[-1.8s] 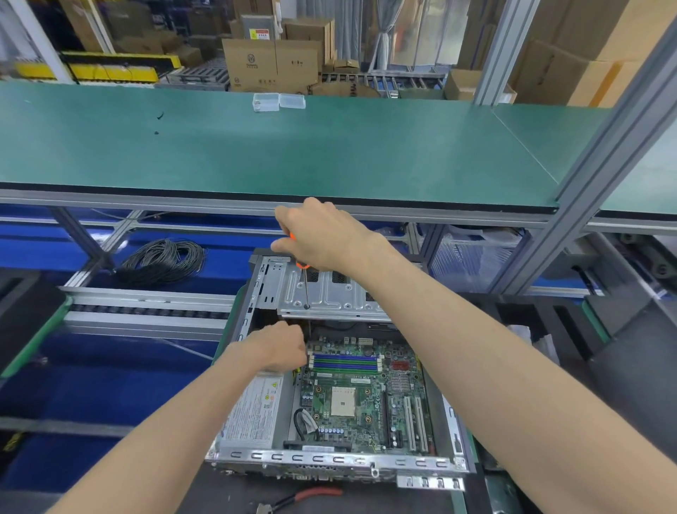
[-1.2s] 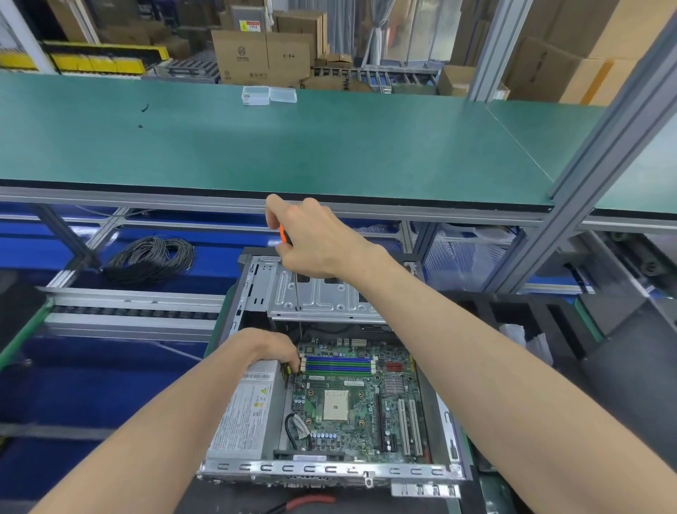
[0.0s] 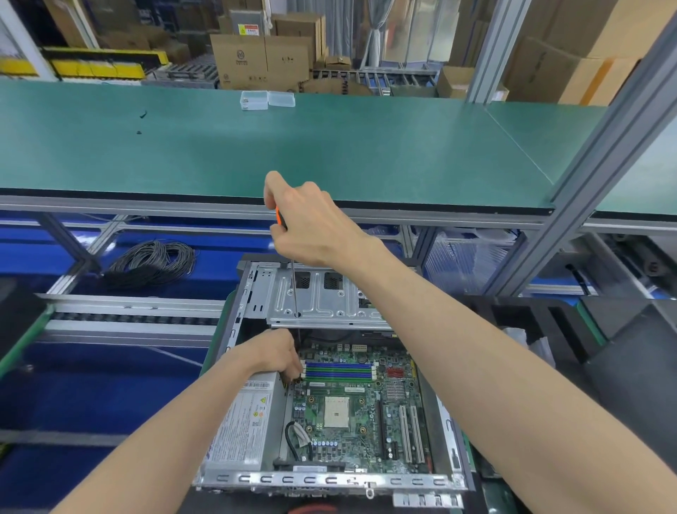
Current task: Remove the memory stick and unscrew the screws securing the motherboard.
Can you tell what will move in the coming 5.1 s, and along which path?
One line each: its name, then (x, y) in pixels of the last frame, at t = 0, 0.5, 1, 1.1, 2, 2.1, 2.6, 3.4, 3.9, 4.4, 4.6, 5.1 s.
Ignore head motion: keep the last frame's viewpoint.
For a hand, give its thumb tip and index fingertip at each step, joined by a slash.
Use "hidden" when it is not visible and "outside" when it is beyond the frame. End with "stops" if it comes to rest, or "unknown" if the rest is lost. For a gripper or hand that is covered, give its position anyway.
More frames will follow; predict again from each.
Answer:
orange-handled screwdriver: (285, 235) (290, 231) (281, 244) (276, 228) (335, 257) (333, 258) (307, 294) (301, 298) (298, 299) (298, 313) (296, 314) (292, 325)
left hand: (294, 374)/(299, 369) (294, 335)/(305, 332) (294, 284)/(300, 298) (293, 271)/(298, 282) (268, 316)/(276, 319) (287, 293)/(299, 281) (310, 301)/(309, 301) (305, 305)/(305, 301) (302, 308)/(301, 302) (306, 326)/(302, 318) (308, 325)/(299, 317) (305, 329)/(307, 330)
right hand: (287, 221)/(277, 202) (285, 220)/(279, 192) (295, 259)/(303, 208) (311, 286)/(311, 254) (333, 344)/(330, 352) (327, 344)/(324, 354) (296, 350)/(298, 359) (295, 354)/(297, 360) (294, 356)/(297, 362) (304, 314)/(305, 275) (266, 281)/(295, 266) (255, 297)/(282, 293)

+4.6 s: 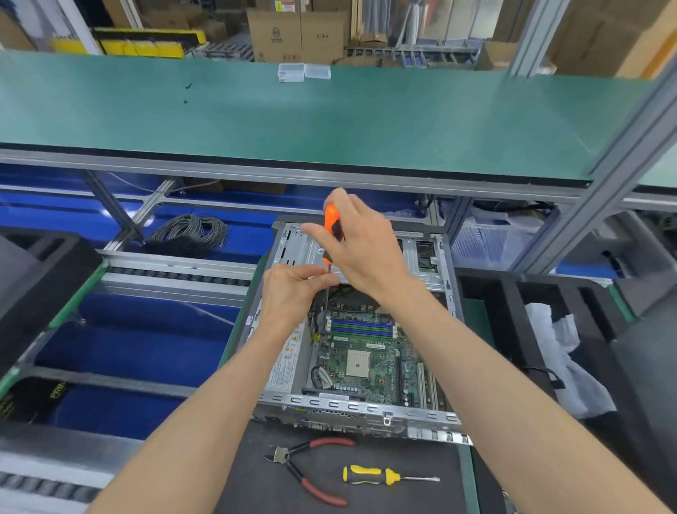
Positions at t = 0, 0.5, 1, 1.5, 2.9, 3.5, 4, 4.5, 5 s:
left hand: (337, 273)/(329, 266) (335, 275)/(336, 277) (340, 280)/(335, 276) (336, 290)/(335, 287) (335, 299)/(330, 303) stops
right hand: (305, 221)/(330, 211) (295, 234)/(318, 234) (311, 235)/(327, 225) (304, 234)/(328, 228) (313, 232)/(332, 231) (330, 243)/(324, 248) (333, 248)/(322, 253) (338, 254)/(321, 260) (335, 256)/(323, 249)

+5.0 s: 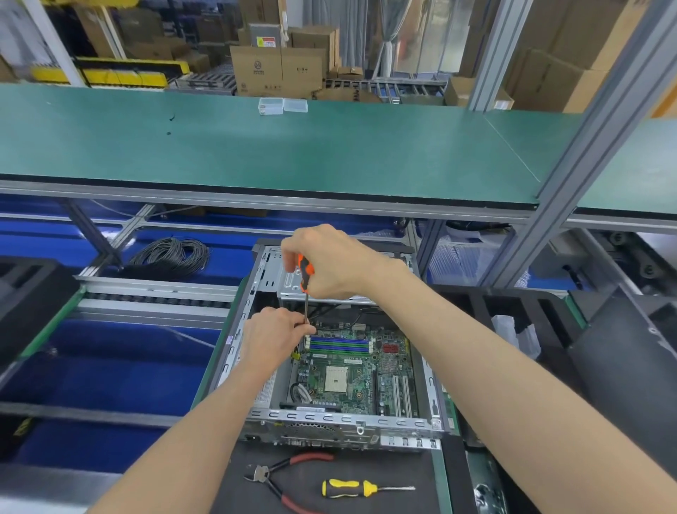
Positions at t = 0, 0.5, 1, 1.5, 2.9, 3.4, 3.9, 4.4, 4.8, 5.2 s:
orange-handled screwdriver: (306, 287) (309, 295) (307, 289) (308, 284) (402, 275) (410, 281) (408, 284) (398, 286) stops
left hand: (314, 319)/(305, 322) (314, 319)/(305, 320) (313, 318)/(305, 319) (311, 319)/(300, 324) (307, 348)/(304, 339) (301, 350)/(305, 344) (306, 351)/(304, 348) (309, 351)/(307, 345) (343, 332)/(343, 342) (370, 309)/(364, 317)
right hand: (308, 277)/(296, 270) (291, 267)/(306, 257) (288, 260)/(305, 250) (293, 286)/(304, 289) (394, 278)/(394, 298) (402, 281)/(403, 300) (401, 284)/(402, 303) (390, 287)/(394, 302) (391, 291)/(388, 305) (393, 292)/(391, 308)

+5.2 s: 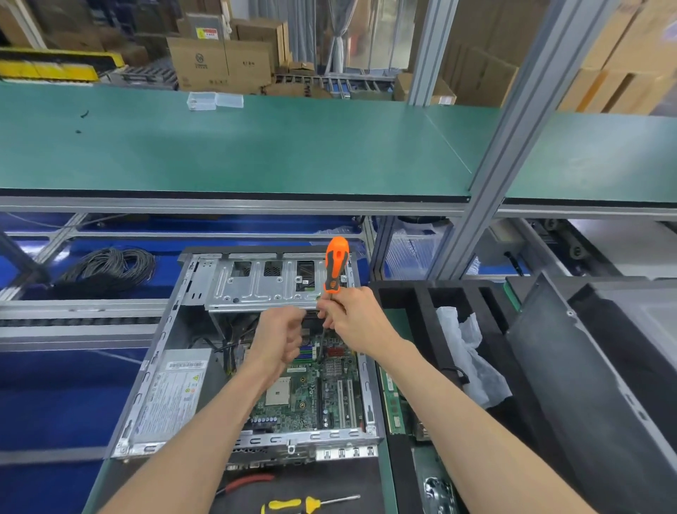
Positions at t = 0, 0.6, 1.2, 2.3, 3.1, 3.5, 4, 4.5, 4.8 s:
orange-handled screwdriver: (332, 289) (335, 291) (323, 292) (343, 293) (330, 298) (327, 293) (322, 297) (324, 295) (318, 295)
left hand: (303, 316)/(294, 326) (340, 326)/(336, 340) (331, 328)/(329, 339) (337, 332)/(334, 334) (330, 335)/(328, 348) (332, 321)/(334, 320) (326, 323)/(328, 323) (326, 328)/(327, 328) (324, 334)/(326, 336)
right hand: (324, 296)/(323, 314) (317, 246)/(336, 227) (317, 263)/(313, 261) (328, 258)/(354, 259) (308, 271)/(333, 270) (324, 281)/(319, 275) (303, 276)/(314, 269) (300, 264)/(322, 259) (321, 289)/(307, 290)

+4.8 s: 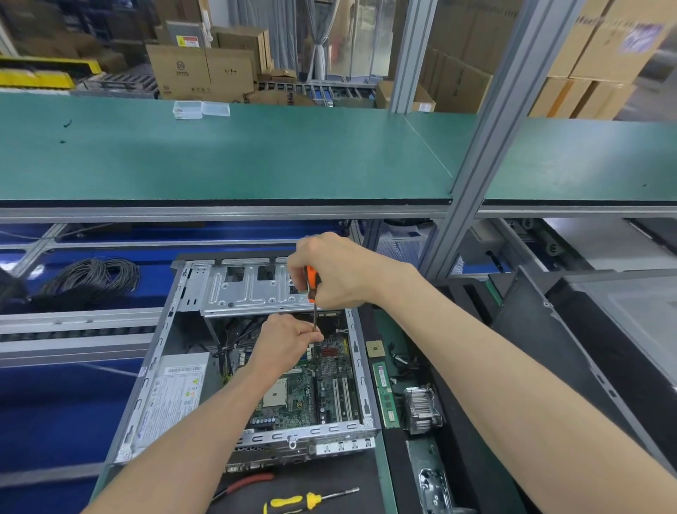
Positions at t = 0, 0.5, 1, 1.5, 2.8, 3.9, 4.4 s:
orange-handled screwdriver: (313, 296) (307, 289) (314, 300) (314, 301) (315, 293) (326, 287) (330, 284)
left hand: (319, 334)/(321, 336) (317, 333)/(318, 336) (319, 330)/(319, 333) (319, 330)/(318, 333) (309, 355)/(311, 342) (314, 369)/(305, 356) (315, 362)/(304, 355)
right hand: (317, 288)/(305, 290) (295, 288)/(299, 281) (292, 278)/(305, 270) (285, 274)/(304, 265) (294, 270)/(314, 261) (308, 274)/(325, 288) (314, 270)/(328, 286)

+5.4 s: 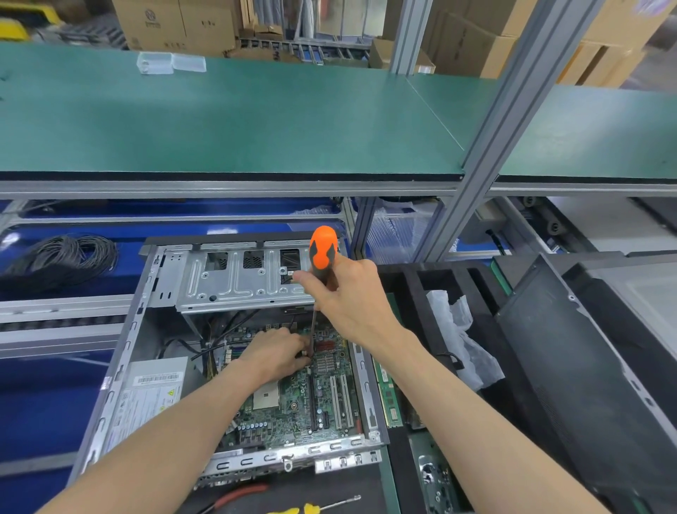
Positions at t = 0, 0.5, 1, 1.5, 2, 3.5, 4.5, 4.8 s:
orange-handled screwdriver: (319, 280) (316, 288) (315, 288) (322, 284) (323, 286) (337, 280) (347, 265) (353, 278)
left hand: (310, 356)/(306, 346) (310, 357)/(306, 348) (311, 355)/(304, 348) (309, 358)/(304, 344) (311, 358)/(306, 340) (274, 329)/(269, 338) (294, 339)/(277, 346) (306, 343)/(318, 339)
right hand: (296, 268)/(322, 283) (299, 287)/(313, 283) (293, 284)/(311, 283) (304, 282)/(313, 277) (295, 279)/(322, 283) (321, 270)/(331, 279) (329, 251)/(343, 266) (335, 268)/(352, 280)

